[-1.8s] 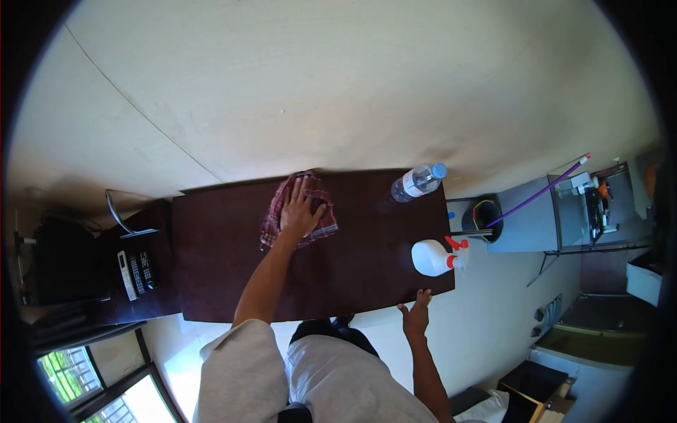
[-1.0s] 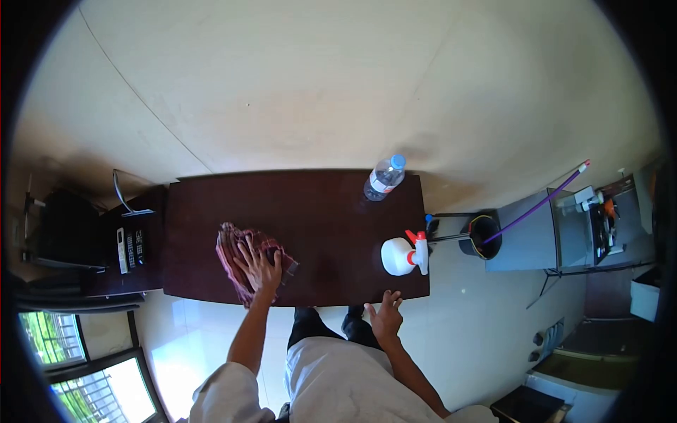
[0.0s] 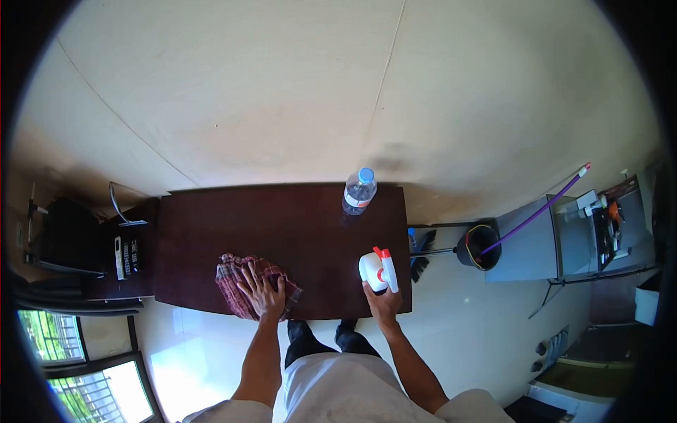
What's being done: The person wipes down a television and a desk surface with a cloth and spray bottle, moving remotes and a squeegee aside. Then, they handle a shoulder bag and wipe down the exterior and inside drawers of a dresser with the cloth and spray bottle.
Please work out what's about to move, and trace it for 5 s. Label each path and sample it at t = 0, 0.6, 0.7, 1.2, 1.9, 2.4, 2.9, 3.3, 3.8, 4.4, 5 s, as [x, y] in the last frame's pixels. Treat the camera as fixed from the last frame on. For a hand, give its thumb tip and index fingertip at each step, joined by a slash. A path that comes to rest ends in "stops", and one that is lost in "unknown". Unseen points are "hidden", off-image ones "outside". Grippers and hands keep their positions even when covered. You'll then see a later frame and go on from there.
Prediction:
white spray bottle with red trigger: [377, 271] [276, 231] [261, 225] [249, 217] [249, 217] [249, 217] [249, 217] [244, 217] [328, 284] [376, 300] [396, 324]
clear water bottle with blue cap: [359, 192] [359, 192] [359, 192] [359, 192] [330, 191] [270, 187] stops
right hand: [364, 285]/[384, 268] [282, 248]/[290, 225] [271, 241]/[277, 217] [268, 233]/[280, 210] [315, 201]/[340, 180] [264, 203]/[279, 175] [274, 223]/[284, 202] [226, 216]/[234, 205] [302, 250]/[306, 248] [367, 256]/[369, 267] [385, 289]/[388, 296]

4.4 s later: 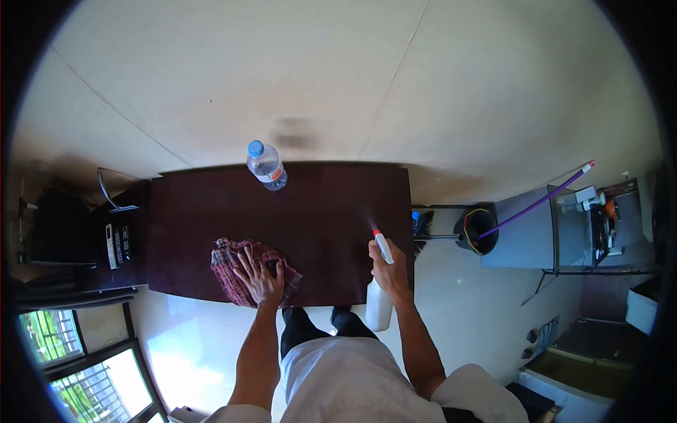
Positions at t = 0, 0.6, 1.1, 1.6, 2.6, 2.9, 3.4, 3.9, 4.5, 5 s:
red plaid cloth: [251, 272] [251, 271] [293, 278] [336, 247] [379, 193] [375, 205] [378, 259] [381, 240] [378, 268] [304, 274]
white spray bottle with red trigger: [380, 288] [399, 312] [422, 318] [417, 291] [421, 280] [421, 280] [418, 288] [425, 328] [420, 327] [415, 315]
left hand: [278, 263]/[260, 260] [278, 263]/[260, 259] [328, 279]/[307, 266] [376, 243]/[350, 225] [409, 195]/[399, 188] [404, 216]/[392, 206] [413, 277]/[400, 254] [411, 245]/[400, 235] [412, 285]/[402, 263] [341, 282]/[322, 262]
right hand: [372, 242]/[373, 254] [390, 276]/[392, 284] [432, 296]/[434, 289] [428, 273]/[435, 273] [424, 269]/[430, 267] [424, 270]/[429, 267] [426, 274]/[429, 268] [437, 315]/[441, 308] [432, 315]/[435, 307] [425, 302]/[433, 294]

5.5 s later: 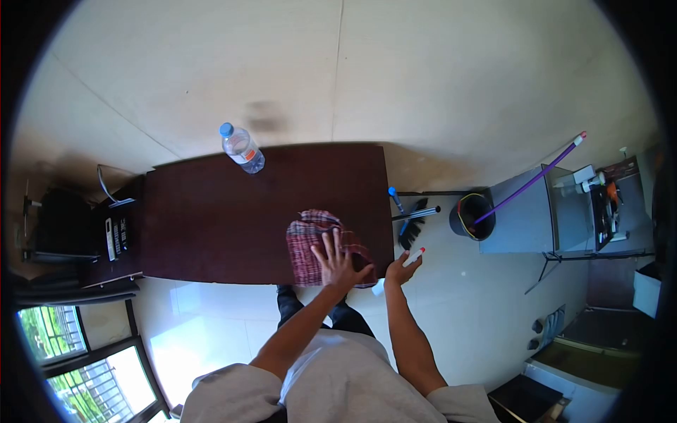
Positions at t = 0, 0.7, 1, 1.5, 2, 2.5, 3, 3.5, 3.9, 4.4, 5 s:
red plaid cloth: [327, 250] [345, 179] [343, 170] [338, 186] [294, 240] [213, 246] [205, 232] [309, 228] [256, 247] [164, 248] [152, 240]
left hand: [372, 268]/[349, 242] [384, 175]/[357, 160] [380, 153]/[349, 151] [374, 183]/[351, 175] [331, 243]/[307, 223] [236, 232]/[215, 233] [221, 209]/[208, 218] [345, 225]/[322, 209] [288, 243]/[267, 225] [179, 236]/[167, 236] [158, 222]/[152, 229]

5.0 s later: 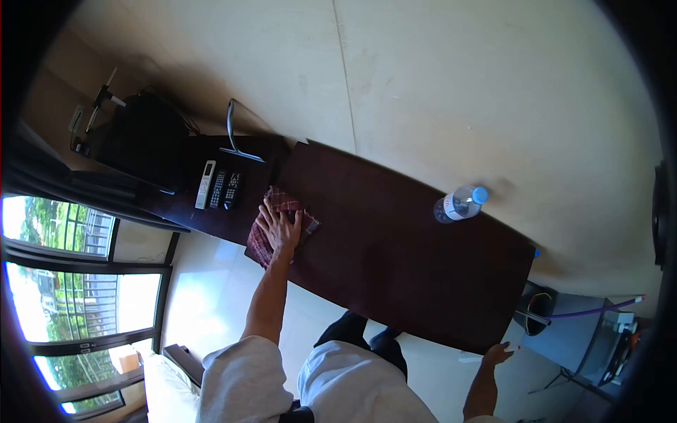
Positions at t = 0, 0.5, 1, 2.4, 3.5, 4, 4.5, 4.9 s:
red plaid cloth: [279, 225] [320, 257] [365, 279] [367, 278] [367, 272] [368, 267] [369, 262] [368, 258]
left hand: [300, 212]/[282, 211] [351, 251]/[331, 247] [396, 279]/[373, 267] [399, 276]/[374, 262] [399, 266]/[373, 252] [400, 260]/[374, 251] [401, 256]/[375, 245] [400, 252]/[374, 239]

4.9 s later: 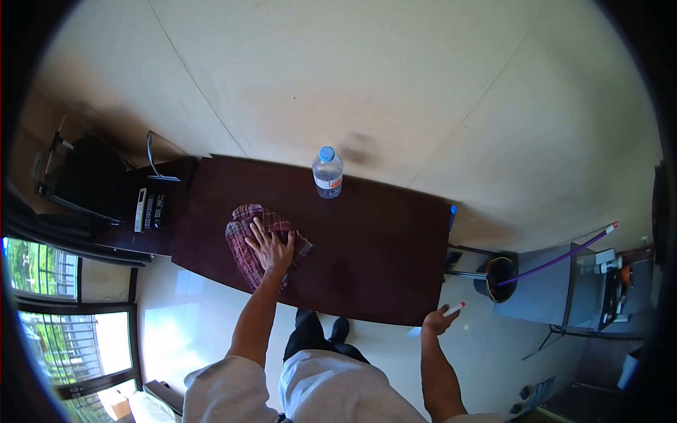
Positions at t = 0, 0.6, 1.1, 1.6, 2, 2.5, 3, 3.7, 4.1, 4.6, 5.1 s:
red plaid cloth: [264, 244] [264, 239] [263, 235] [263, 230] [262, 225] [262, 218] [261, 208] [263, 198] [281, 238] [313, 278] [298, 266]
white spray bottle with red trigger: [431, 323] [431, 322] [431, 323] [431, 322] [431, 322] [433, 323] [437, 322] [443, 320] [438, 321] [464, 339] [431, 273]
left hand: [293, 233]/[269, 227] [291, 227]/[270, 225] [291, 223]/[270, 220] [290, 219]/[270, 217] [290, 214]/[268, 210] [289, 207]/[266, 200] [289, 199]/[268, 193] [290, 192]/[272, 183] [311, 235]/[293, 226] [348, 286]/[330, 265] [331, 265]/[311, 246]
right hand: [448, 307]/[460, 309] [449, 307]/[461, 310] [449, 307]/[462, 310] [449, 307]/[461, 311] [449, 307]/[461, 312] [449, 308]/[462, 312] [450, 308]/[463, 314] [452, 310]/[465, 317] [450, 307]/[463, 311] [469, 326]/[483, 319] [437, 260]/[448, 245]

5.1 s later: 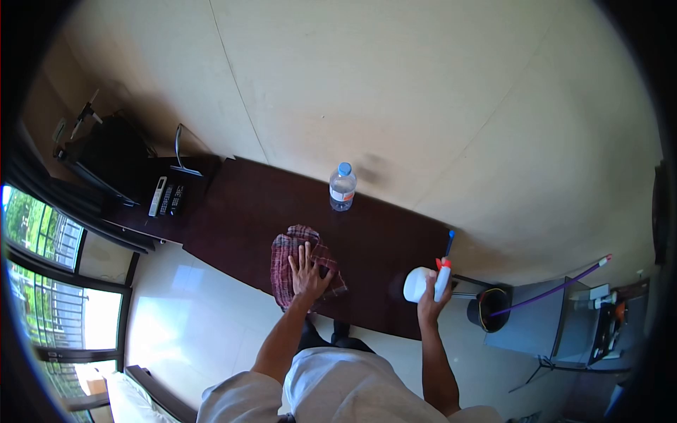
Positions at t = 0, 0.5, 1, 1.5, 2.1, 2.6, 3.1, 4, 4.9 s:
red plaid cloth: [304, 268] [291, 239] stops
white spray bottle with red trigger: [425, 283] [412, 261] stops
black shoulder bag: hidden hidden hidden hidden hidden hidden hidden [396, 395] [260, 315]
left hand: [335, 271]/[318, 252] [321, 243]/[307, 224] [276, 294]/[274, 281] [243, 362]/[263, 353] [234, 409]/[213, 368] [120, 345]/[110, 343] [235, 306]/[228, 310] [344, 307]/[344, 303] [344, 363]/[378, 355]
right hand: [432, 273]/[443, 261] [419, 247]/[431, 235] [412, 278]/[435, 264] [470, 412]/[470, 405] outside unknown

